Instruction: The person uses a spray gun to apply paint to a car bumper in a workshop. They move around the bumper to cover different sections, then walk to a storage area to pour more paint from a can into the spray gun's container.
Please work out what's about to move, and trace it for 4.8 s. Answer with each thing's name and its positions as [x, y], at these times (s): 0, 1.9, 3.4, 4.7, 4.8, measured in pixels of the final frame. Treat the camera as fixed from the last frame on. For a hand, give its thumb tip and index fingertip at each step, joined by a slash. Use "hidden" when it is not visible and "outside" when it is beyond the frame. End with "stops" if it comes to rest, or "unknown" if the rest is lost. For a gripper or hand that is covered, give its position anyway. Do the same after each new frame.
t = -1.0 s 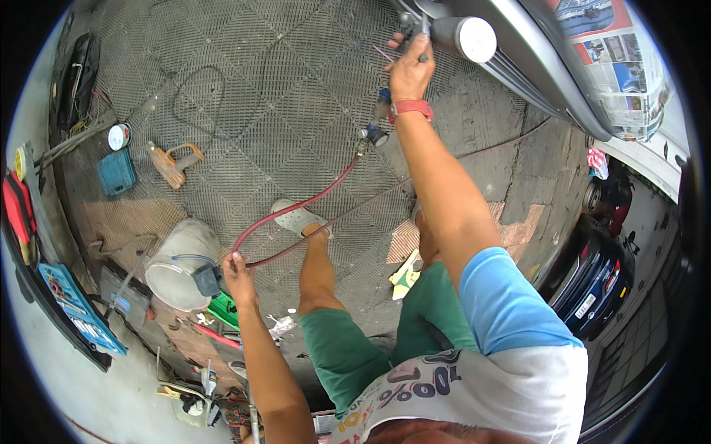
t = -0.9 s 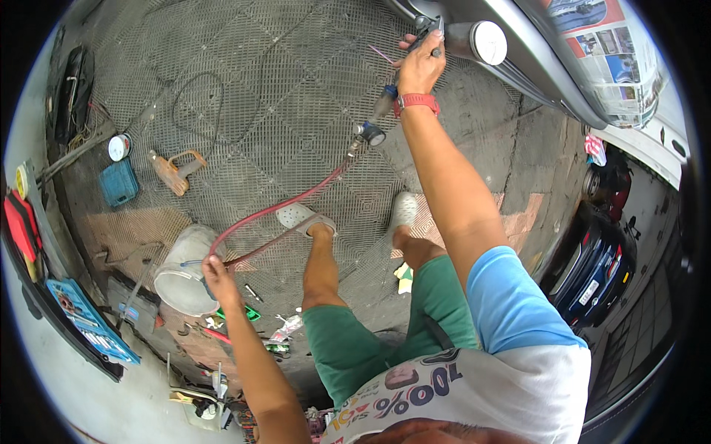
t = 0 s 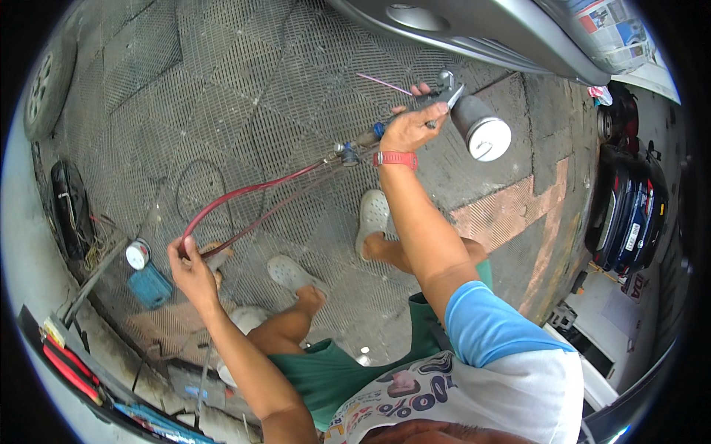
silver paint spray gun with cup: [450, 104] [388, 75] [561, 148] [635, 140] [641, 141]
red air hose: [231, 195] [221, 135] [316, 164] [456, 176] [472, 172]
left hand: [189, 239]/[186, 241] [176, 144]/[174, 150] [258, 134]/[251, 131] [382, 157]/[367, 148] [396, 162]/[380, 149]
right hand: [447, 101]/[432, 85] [377, 92]/[371, 59] [574, 160]/[551, 131] [647, 145]/[630, 129] [649, 143]/[633, 131]

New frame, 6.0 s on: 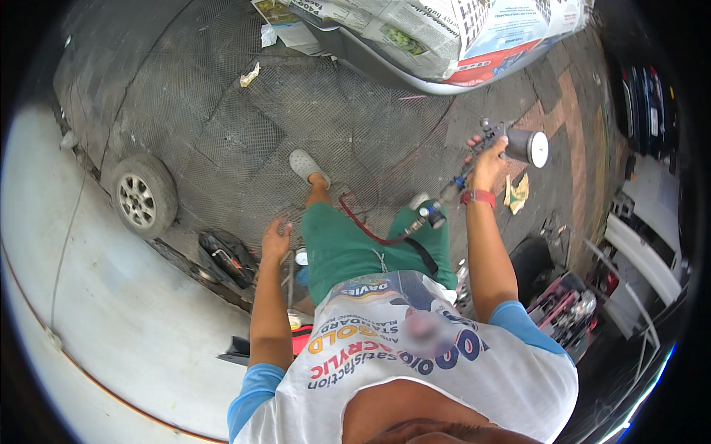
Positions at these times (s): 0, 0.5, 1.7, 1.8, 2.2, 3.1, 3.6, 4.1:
silver paint spray gun with cup: [498, 139] [339, 64] [258, 63] [253, 61] [308, 99] [261, 54] [309, 83] [306, 73]
red air hose: [367, 231] [402, 144] [257, 105] [266, 107] [220, 125] [247, 134] [225, 111] [219, 110]
left hand: [292, 226]/[285, 223] [227, 244]/[226, 245] [154, 188]/[148, 183] [163, 157]/[159, 148] [200, 98]/[194, 87] [210, 81]/[209, 75] [195, 87]/[192, 84] [197, 88]/[195, 84]
right hand: [504, 134]/[485, 129] [340, 68]/[324, 67] [249, 72]/[248, 66] [253, 72]/[249, 63] [310, 108]/[310, 84] [251, 62]/[263, 49] [304, 79]/[313, 76] [300, 67]/[312, 72]

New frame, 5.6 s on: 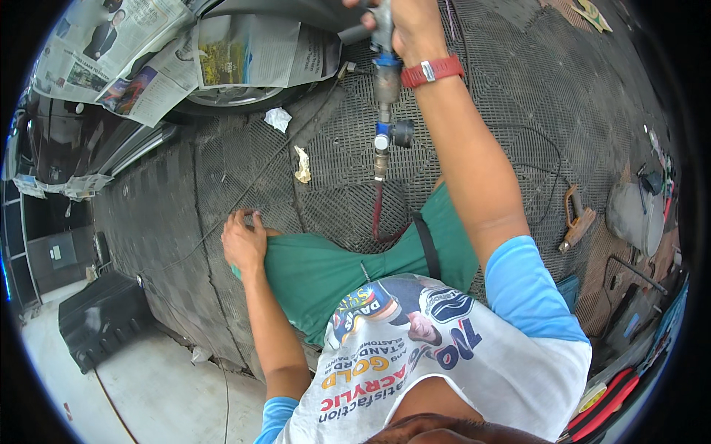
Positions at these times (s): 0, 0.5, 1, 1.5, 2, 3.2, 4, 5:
silver paint spray gun with cup: [384, 22] [424, 61] [433, 58] [467, 49] [422, 63] [522, 32] outside [252, 8]
red air hose: [377, 216] [395, 207] [543, 184] [529, 180] [541, 199] [506, 174] [519, 194] [278, 188]
left hand: [255, 215]/[248, 214] [248, 241]/[240, 235] [295, 232]/[289, 221] [344, 237]/[341, 221] [457, 224]/[453, 199] [461, 200]/[462, 182] [423, 193]/[421, 170] [318, 130]/[321, 119]
right hand: outside [414, 65]/[405, 65] [425, 64]/[424, 57] [466, 53]/[449, 52] [423, 66]/[409, 69] [532, 10]/[514, 8] outside outside

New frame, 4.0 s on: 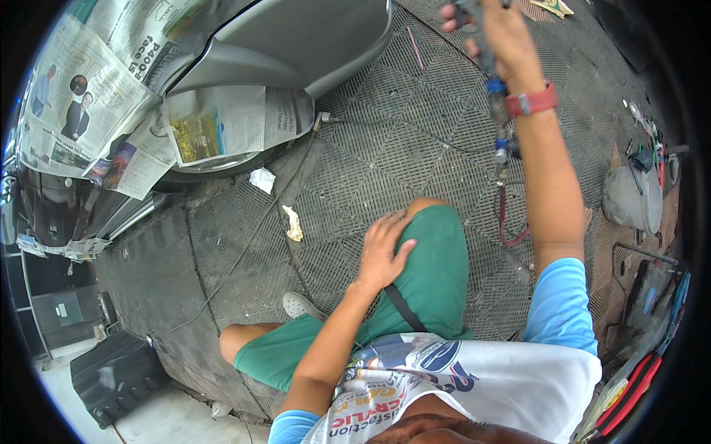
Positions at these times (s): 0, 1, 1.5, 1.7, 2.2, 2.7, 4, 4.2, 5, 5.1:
silver paint spray gun with cup: [475, 20] [194, 109] [206, 180] [225, 159] [298, 143] [181, 172] [257, 178] [262, 176] [177, 155] [204, 115]
red air hose: [504, 235] [259, 282] [222, 273] [234, 257] [226, 254] [231, 240] [236, 248] [239, 247] [199, 285] [224, 290]
left hand: [412, 242]/[406, 219] [300, 194]/[301, 181] [235, 188]/[243, 184] [220, 199]/[229, 194] [206, 220]/[213, 216] [211, 213]/[218, 209] [171, 95]/[180, 92] [168, 88]/[173, 88] [219, 215]/[222, 206] [233, 225]/[233, 217]
right hand: outside [125, 70]/[168, 64] [202, 194]/[212, 175] [219, 171]/[229, 155] [281, 137]/[299, 125] [177, 184]/[183, 161] [252, 190]/[259, 159] [254, 193]/[270, 155] [159, 155]/[179, 137] [183, 109]/[206, 99]

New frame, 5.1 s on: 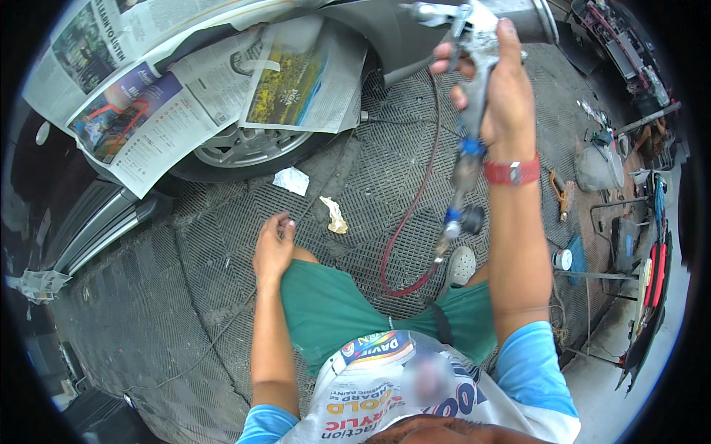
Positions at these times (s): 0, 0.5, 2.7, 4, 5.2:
silver paint spray gun with cup: [480, 38] [518, 30] [430, 107] [565, 0] outside
red air hose: [384, 272] [374, 281] [305, 275] [507, 265] [555, 82]
left hand: [292, 222]/[287, 213] [296, 222]/[291, 218] [265, 246]/[260, 245] [487, 262]/[466, 251] [569, 95]/[560, 112]
right hand: [509, 26]/[454, 27] [523, 18]/[487, 21] [450, 115]/[412, 100] outside/[555, 0] outside

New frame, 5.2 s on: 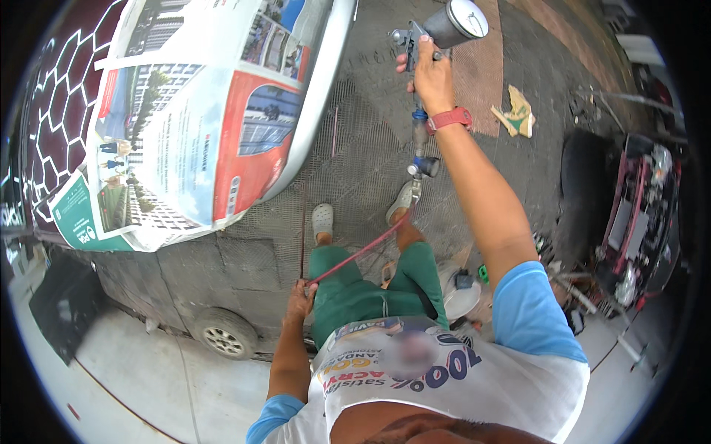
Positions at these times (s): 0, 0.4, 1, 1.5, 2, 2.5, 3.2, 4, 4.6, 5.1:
silver paint spray gun with cup: [420, 42] [363, 89] outside outside outside outside [311, 178] outside outside outside
red air hose: [353, 256] [410, 248] [450, 118] [459, 21] outside [504, 91] [476, 183] [511, 19] outside [492, 112]
left hand: [316, 285]/[307, 283] [365, 262]/[353, 267] [425, 160]/[413, 177] [465, 67]/[461, 78] [474, 33]/[472, 42] [496, 149]/[492, 156] [500, 236]/[495, 238] [514, 66]/[514, 75] [497, 34]/[500, 41] [506, 156]/[507, 163]
right hand: [419, 40]/[400, 48] [372, 87]/[361, 98] outside outside outside outside [323, 181]/[324, 183] outside outside [421, 2]/outside

